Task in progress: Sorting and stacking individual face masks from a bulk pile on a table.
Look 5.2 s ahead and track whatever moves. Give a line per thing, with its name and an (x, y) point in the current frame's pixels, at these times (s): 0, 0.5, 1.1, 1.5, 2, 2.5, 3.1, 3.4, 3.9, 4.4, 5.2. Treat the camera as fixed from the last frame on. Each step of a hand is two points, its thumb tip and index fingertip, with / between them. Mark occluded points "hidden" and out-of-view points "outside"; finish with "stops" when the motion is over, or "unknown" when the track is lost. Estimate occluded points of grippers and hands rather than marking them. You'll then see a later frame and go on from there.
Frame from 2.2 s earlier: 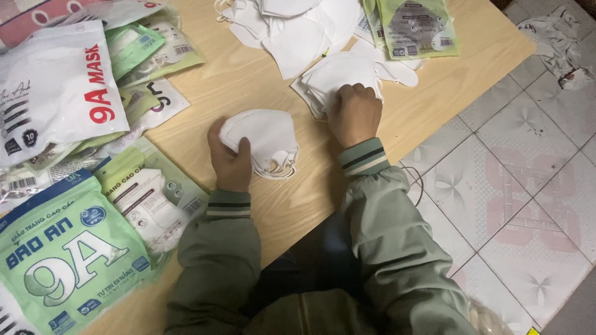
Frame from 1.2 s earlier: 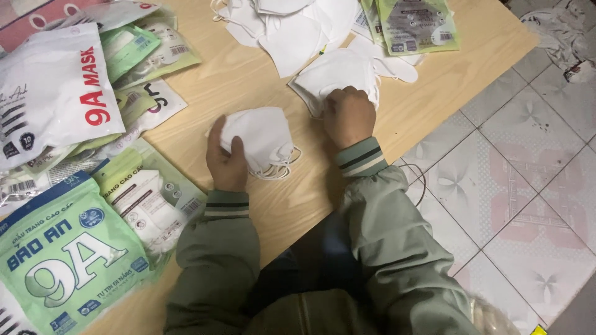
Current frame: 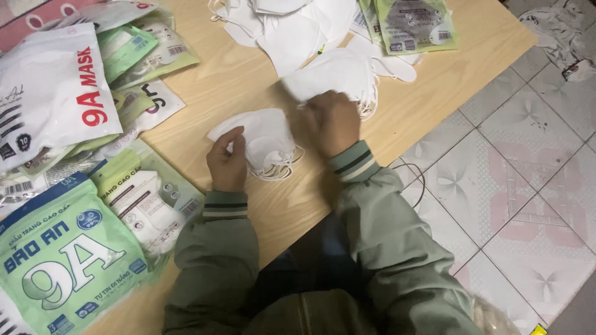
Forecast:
white folded face mask: (324, 80) (259, 133) (259, 135) hidden hidden hidden hidden hidden hidden hidden hidden
white folded face mask: hidden (338, 77) (322, 80) (256, 131) (260, 133) (262, 135) hidden hidden hidden hidden hidden
white folded face mask: hidden hidden hidden (340, 77) (341, 73) (341, 74) (266, 135) (268, 128) hidden hidden hidden
white folded face mask: hidden hidden hidden hidden hidden hidden (343, 77) (343, 73) (263, 124) (265, 124) hidden
white folded face mask: hidden hidden hidden hidden hidden hidden hidden hidden (342, 77) (341, 74) (262, 128)
left hand: (239, 136)/(240, 127) (237, 139)/(239, 133) (237, 136)/(240, 127) (239, 137)/(236, 129) (243, 139)/(243, 129) (243, 138)/(246, 129) (246, 137)/(243, 139) (239, 136)/(235, 136) (237, 137)/(237, 130) (239, 140)/(239, 134) (238, 135)/(243, 136)
right hand: (304, 112)/(305, 109) (279, 127)/(278, 122) (312, 108)/(313, 104) (269, 143)/(266, 136) (338, 107)/(342, 98) (339, 102)/(342, 94) (287, 127)/(284, 117) (332, 106)/(335, 96) (271, 133)/(273, 117) (307, 107)/(312, 90) (269, 152)/(266, 145)

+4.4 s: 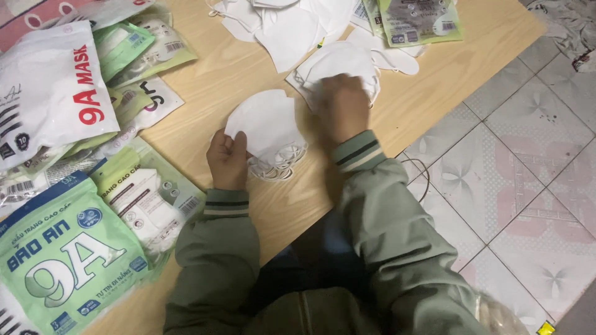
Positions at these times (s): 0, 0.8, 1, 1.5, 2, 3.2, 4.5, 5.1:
white folded face mask: (339, 68) (260, 124) (259, 126) (265, 125) (266, 127) hidden hidden hidden
right hand: (306, 102)/(310, 85) (267, 149)/(264, 142) (277, 128)/(275, 118) (338, 103)/(345, 90) (343, 99)/(345, 94) (330, 87)/(330, 94) (326, 87)/(324, 97) (330, 97)/(325, 95)

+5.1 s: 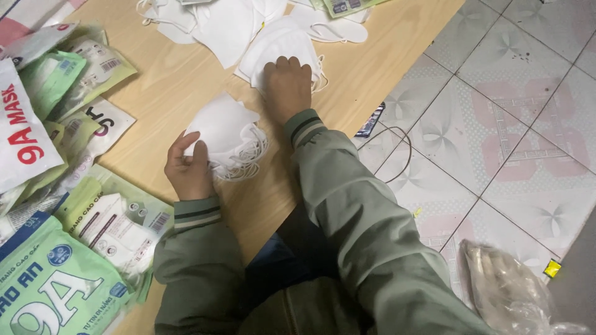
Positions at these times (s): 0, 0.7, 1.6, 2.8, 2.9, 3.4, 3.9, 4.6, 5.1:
stack of white face masks: (224, 135) (207, 140) (220, 139) (221, 136) (222, 136) (215, 141) (219, 133) stops
white folded face mask: (281, 51) (204, 130) hidden hidden hidden hidden hidden hidden hidden
white folded face mask: hidden (275, 57) (237, 70) (221, 128) (220, 127) hidden hidden hidden hidden
white folded face mask: hidden hidden hidden (274, 58) (272, 54) (208, 119) (214, 126) (213, 128) (216, 130)
left hand: (200, 144)/(196, 136) (189, 142)/(198, 143) (196, 148)/(191, 152) (194, 145)/(189, 148) (195, 144)/(181, 139) (178, 138)/(197, 138) (186, 140)/(185, 132) (152, 144)/(182, 149) (177, 141)/(184, 135)
right hand: (280, 85)/(275, 83) (212, 136)/(216, 130) (237, 90)/(237, 84) (268, 82)/(270, 84) (262, 75)/(265, 79) (210, 123)/(209, 120) (228, 112)/(226, 83) (228, 100)/(230, 98) (283, 90)/(278, 83)

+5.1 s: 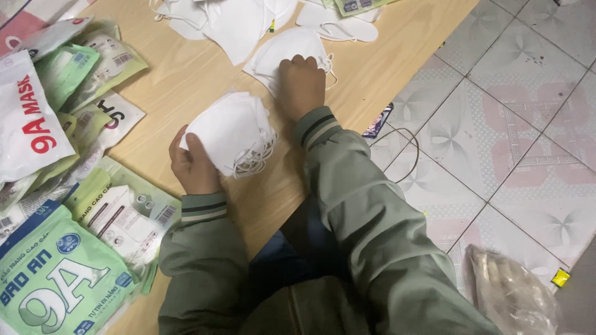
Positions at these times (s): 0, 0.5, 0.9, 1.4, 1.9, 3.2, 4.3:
white folded face mask: (286, 54) (286, 51) (264, 63) (224, 125) (230, 124) hidden hidden
white folded face mask: hidden hidden hidden (291, 56) (291, 53) (241, 87) (227, 125)
left hand: (188, 136)/(194, 131) (181, 141)/(176, 124) (183, 140)/(189, 126) (199, 140)/(199, 133) (201, 137)/(203, 141) (196, 133)/(202, 130) (196, 135)/(203, 150)
right hand: (294, 88)/(288, 81) (301, 83)/(293, 75) (270, 89)/(266, 88) (238, 105)/(232, 97) (292, 87)/(285, 81) (245, 95)/(242, 97) (265, 76)/(262, 75)

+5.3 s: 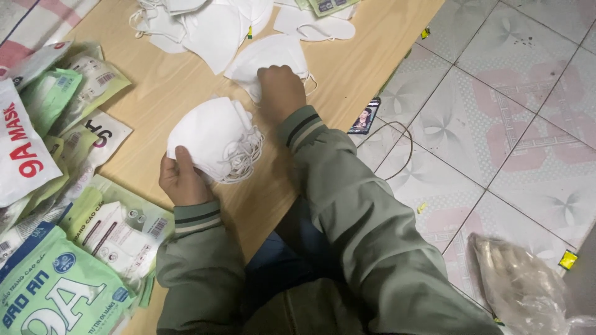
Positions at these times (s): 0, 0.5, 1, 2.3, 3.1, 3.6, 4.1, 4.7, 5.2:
white folded face mask: (264, 60) (195, 132) (204, 131) hidden hidden hidden hidden hidden hidden
white folded face mask: hidden hidden hidden (263, 58) (199, 127) (206, 129) (206, 128) hidden hidden
white folded face mask: hidden hidden hidden hidden (263, 60) (260, 60) (248, 51) (201, 128) (195, 123)
left hand: (179, 148)/(176, 141) (163, 148)/(183, 145) (181, 148)/(182, 142) (181, 149)/(181, 152) (160, 148)/(172, 137) (176, 146)/(175, 137) (178, 147)/(176, 138) (177, 148)/(177, 143) (170, 148)/(185, 159)
right hand: (267, 99)/(262, 82) (199, 143)/(199, 143) (271, 90)/(263, 84) (265, 98)/(259, 84) (201, 131)/(210, 139) (270, 84)/(272, 74) (258, 66)/(254, 60) (215, 106)/(210, 105) (266, 72)/(265, 75)

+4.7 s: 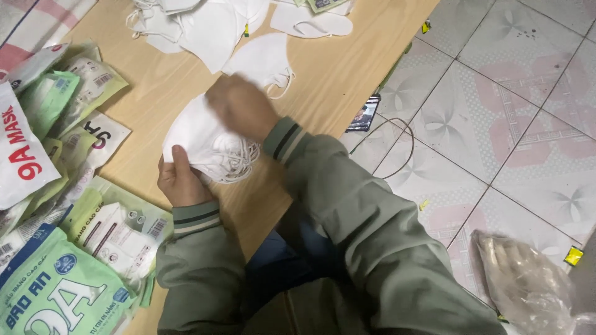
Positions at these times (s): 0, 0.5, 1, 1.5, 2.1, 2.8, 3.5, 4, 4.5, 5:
stack of white face masks: (210, 138) (206, 134) (200, 136) (201, 132) (195, 140) (117, 163) (200, 144) stops
pile of white face masks: hidden hidden hidden hidden hidden (220, 118) (248, 65) (249, 67) (259, 64) (246, 67)
white folded face mask: (259, 59) (253, 60) (187, 132) (183, 123) hidden hidden hidden hidden hidden hidden
white folded face mask: hidden hidden (257, 67) (255, 63) (175, 125) (110, 162) (193, 141) (203, 139) (203, 139) (194, 144)
left hand: (177, 150)/(178, 145) (169, 150)/(185, 161) (157, 149)/(174, 167) (166, 149)/(170, 141) (163, 154)/(176, 143) (98, 184)/(103, 192) (183, 155)/(131, 146) (190, 151)/(190, 141) (187, 148)/(188, 142) (187, 148)/(188, 142)
right hand: (214, 108)/(209, 106) (265, 72)/(264, 75) (201, 149)/(207, 150) (249, 92)/(253, 88) (186, 128)/(191, 128) (199, 159)/(176, 142) (243, 72)/(239, 53) (256, 66)/(255, 67) (242, 76)/(224, 65) (226, 76)/(247, 64)

